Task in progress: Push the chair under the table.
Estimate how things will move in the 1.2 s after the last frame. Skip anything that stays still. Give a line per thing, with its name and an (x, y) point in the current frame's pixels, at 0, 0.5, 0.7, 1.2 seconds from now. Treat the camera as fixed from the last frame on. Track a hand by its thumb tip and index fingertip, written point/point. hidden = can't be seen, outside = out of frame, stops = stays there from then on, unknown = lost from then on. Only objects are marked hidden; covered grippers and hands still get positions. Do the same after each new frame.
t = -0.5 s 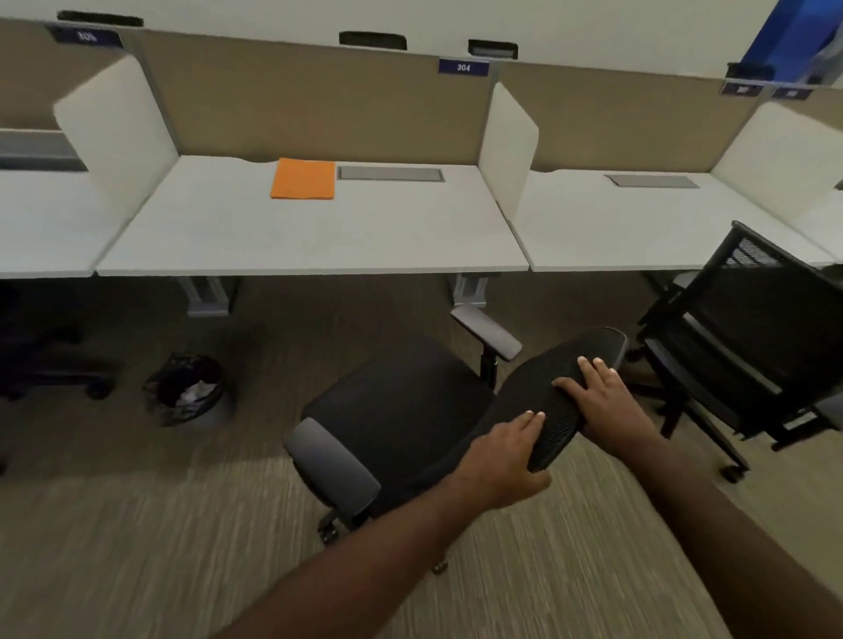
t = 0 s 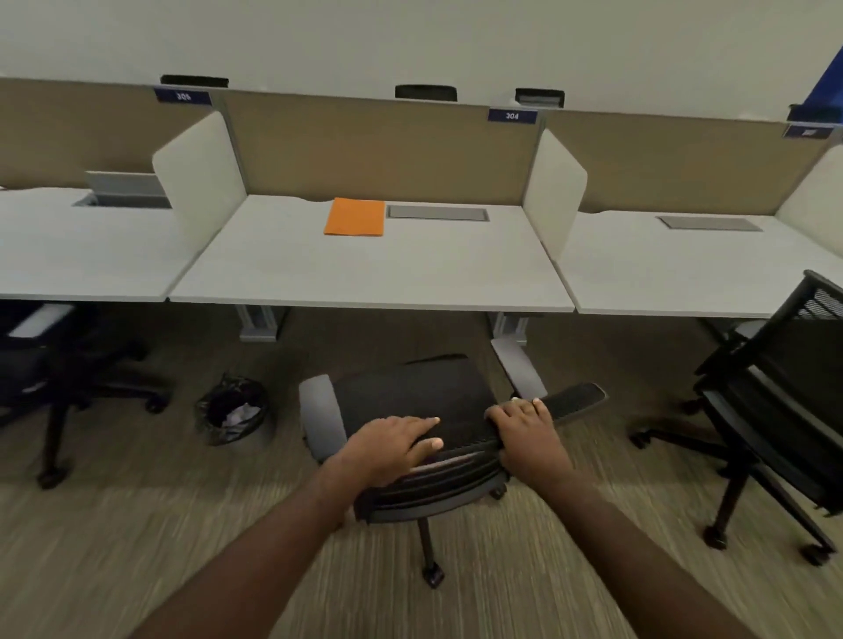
black office chair with gray armrests: (424, 441) (393, 376) (385, 355) (384, 325)
left hand: (439, 440)/(437, 415) (355, 335)/(335, 305) (351, 324)/(328, 293) (352, 300)/(329, 270)
right hand: (490, 449)/(485, 420) (453, 351)/(474, 327) (437, 339)/(463, 314) (424, 311)/(451, 285)

